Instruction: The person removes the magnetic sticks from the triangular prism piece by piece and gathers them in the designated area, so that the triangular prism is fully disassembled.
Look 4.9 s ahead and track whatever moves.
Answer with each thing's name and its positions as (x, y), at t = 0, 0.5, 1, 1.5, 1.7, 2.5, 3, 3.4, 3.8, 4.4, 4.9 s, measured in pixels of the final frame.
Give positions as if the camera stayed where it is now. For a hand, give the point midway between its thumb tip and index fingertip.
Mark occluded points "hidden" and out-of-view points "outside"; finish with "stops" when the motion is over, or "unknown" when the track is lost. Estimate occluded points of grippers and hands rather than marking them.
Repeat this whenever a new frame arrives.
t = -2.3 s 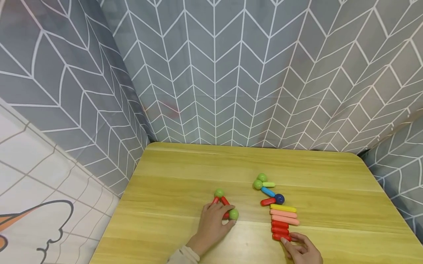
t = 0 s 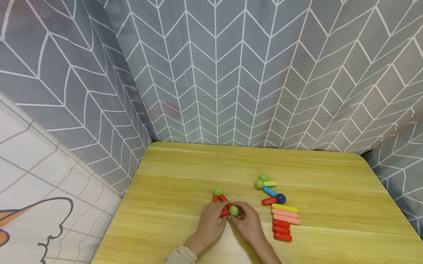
green magnetic ball: (234, 210) (234, 211) (234, 212) (241, 208) (249, 204) (292, 201) stops
short red magnetic stick: (225, 200) (225, 200) (225, 200) (225, 200) (225, 200) (225, 200) (225, 200) (225, 200) (225, 200) (224, 203) (228, 211)
short red magnetic stick: (225, 213) (225, 213) (225, 212) (225, 213) (225, 213) (226, 215) (226, 215) (226, 215) (226, 216) (223, 216) (224, 224)
short red magnetic stick: (215, 199) (215, 200) (214, 200) (214, 200) (214, 201) (214, 201) (214, 201) (214, 201) (213, 201) (213, 205) (216, 209)
left hand: (226, 210) (226, 211) (226, 212) (226, 212) (227, 212) (228, 217) (228, 217) (228, 216) (230, 217) (218, 200) (217, 204)
right hand: (227, 211) (227, 212) (228, 212) (236, 207) (244, 204) (289, 199) (290, 200) (290, 200) (290, 201) (294, 199) (277, 197)

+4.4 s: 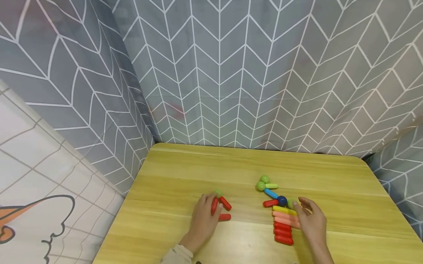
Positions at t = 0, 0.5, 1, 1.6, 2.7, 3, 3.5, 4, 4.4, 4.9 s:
short red magnetic stick: (225, 203) (230, 211) (232, 214) (232, 212) (238, 212) stops
short red magnetic stick: (224, 217) (225, 225) (228, 228) stops
short red magnetic stick: (214, 205) (218, 210) (220, 212) stops
green magnetic ball: (218, 194) (224, 199) (226, 201) stops
left hand: (219, 201) (219, 205) (223, 208) stops
right hand: (296, 201) (279, 198) (250, 202) (231, 213) (232, 211) (232, 209) stops

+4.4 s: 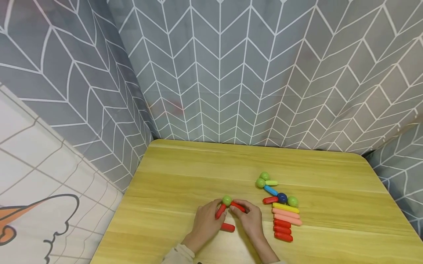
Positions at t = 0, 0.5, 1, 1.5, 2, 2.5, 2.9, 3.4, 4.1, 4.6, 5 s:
short red magnetic stick: (239, 207) (238, 207) (238, 207) (247, 206) (271, 204) (299, 206) (311, 211) (306, 211) stops
left hand: (222, 207) (222, 207) (222, 207) (223, 207) (223, 207) (223, 207) (223, 206) (223, 207) (227, 219) (227, 226) (222, 224)
right hand: (230, 205) (229, 206) (229, 206) (239, 204) (264, 203) (295, 204) (309, 209) (306, 209) (303, 212) stops

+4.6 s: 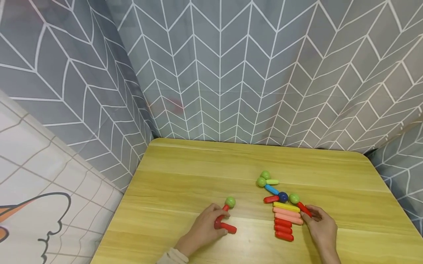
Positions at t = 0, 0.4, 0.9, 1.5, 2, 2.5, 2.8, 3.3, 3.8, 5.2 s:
short red magnetic stick: (229, 228) (229, 225) (232, 226) (236, 223) (238, 221) (238, 222) (239, 223) (239, 225) stops
green magnetic ball: (230, 202) (228, 199) (228, 200) (225, 200) (226, 199) (227, 199) (225, 198) (224, 198) stops
dark red magnetic ball: (217, 224) (217, 223) (219, 225) (224, 227) stops
right hand: (303, 211) (303, 210) (304, 207) (261, 209) (236, 222) (232, 224) (231, 226) (230, 226) stops

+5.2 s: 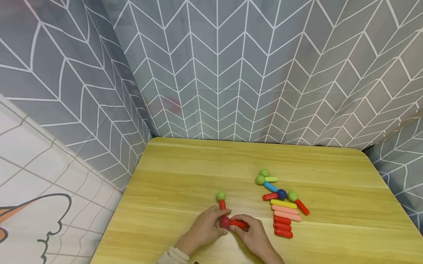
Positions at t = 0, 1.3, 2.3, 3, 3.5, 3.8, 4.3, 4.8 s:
short red magnetic stick: (239, 224) (252, 226) (269, 238) (283, 241) (285, 239) (284, 238) stops
green magnetic ball: (221, 196) (219, 197) (215, 200) (212, 203) (214, 208) (214, 211) stops
dark red magnetic ball: (225, 222) (225, 222) (229, 221) (231, 220) (235, 219) stops
left hand: (228, 223) (227, 222) (224, 216) (219, 203) (220, 211) stops
right hand: (227, 226) (242, 225) (268, 238) (285, 242) (288, 241) stops

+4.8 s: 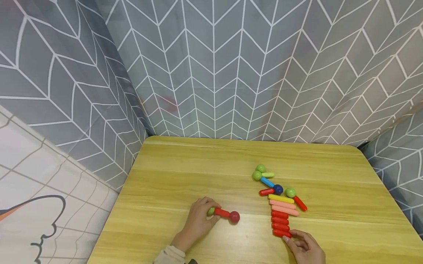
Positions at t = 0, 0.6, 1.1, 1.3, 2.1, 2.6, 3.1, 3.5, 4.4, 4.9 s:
dark red magnetic ball: (234, 217) (234, 219) (233, 219) (234, 218) (234, 219) (234, 218) (234, 218) (235, 216) (249, 213) (272, 211)
right hand: (288, 236) (281, 226) (253, 219) (244, 218) (228, 220) (226, 219) (226, 218) (227, 217) (243, 213) (267, 209)

